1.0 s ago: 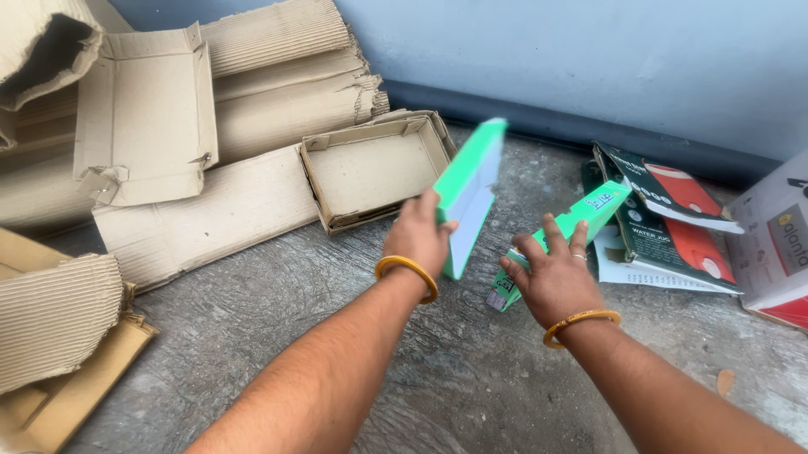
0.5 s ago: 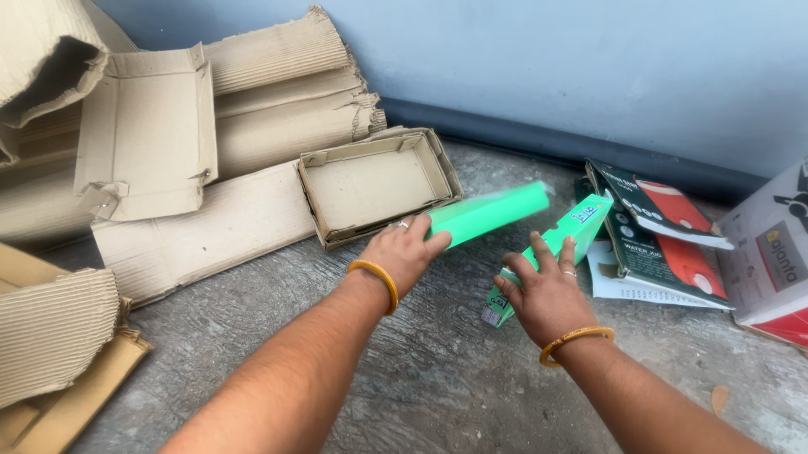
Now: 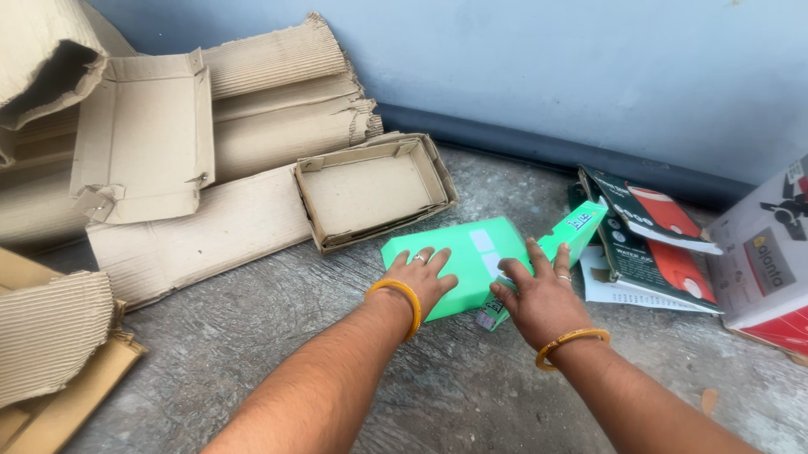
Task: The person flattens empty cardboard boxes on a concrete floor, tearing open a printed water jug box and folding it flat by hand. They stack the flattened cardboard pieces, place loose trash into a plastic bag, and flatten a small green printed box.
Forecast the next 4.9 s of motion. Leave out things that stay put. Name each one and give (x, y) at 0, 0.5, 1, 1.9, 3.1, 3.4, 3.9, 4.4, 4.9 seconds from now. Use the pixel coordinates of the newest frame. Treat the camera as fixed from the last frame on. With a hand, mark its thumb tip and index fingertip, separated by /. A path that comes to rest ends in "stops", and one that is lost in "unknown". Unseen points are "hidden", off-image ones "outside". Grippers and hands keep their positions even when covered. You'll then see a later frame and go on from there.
green Ontos box lid with butterfly print: (545, 260) (535, 247) (516, 247) (514, 325) (517, 330) (520, 328) (514, 326) (512, 325) (510, 319)
left hand: (414, 311)/(451, 278) (501, 239)/(483, 243) (507, 260)/(489, 241) (463, 291)/(447, 255) (480, 366)/(477, 291) (465, 365)/(464, 284) (458, 357)/(455, 299) (465, 356)/(469, 297) (461, 290)/(413, 259)
right hand: (492, 289)/(502, 266) (480, 301)/(484, 266) (512, 285)/(513, 235) (502, 306)/(509, 251) (482, 377)/(487, 312) (522, 377)/(524, 326) (561, 388)/(570, 349) (541, 366)/(537, 329) (569, 306)/(592, 303)

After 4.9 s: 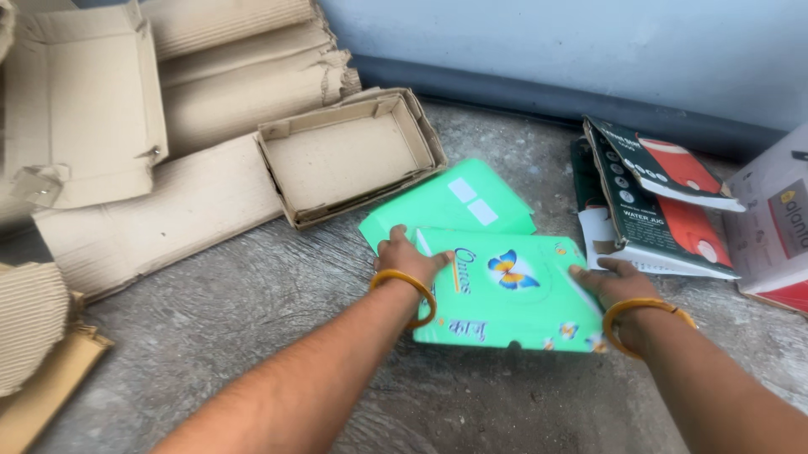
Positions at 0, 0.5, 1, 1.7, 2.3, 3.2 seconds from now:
green Ontos box lid with butterfly print: (508, 288) (437, 222) (397, 269) (404, 291) (397, 288) (397, 290)
left hand: (454, 260)/(401, 228) (364, 218)/(328, 175) (318, 318)/(316, 293) (342, 346)/(358, 340) (350, 328)/(372, 325) (374, 348)/(378, 335)
right hand: (571, 272)/(597, 266) (535, 237)/(540, 204) (477, 301)/(485, 291) (464, 346)/(474, 341) (401, 389)/(405, 326) (387, 386)/(404, 320)

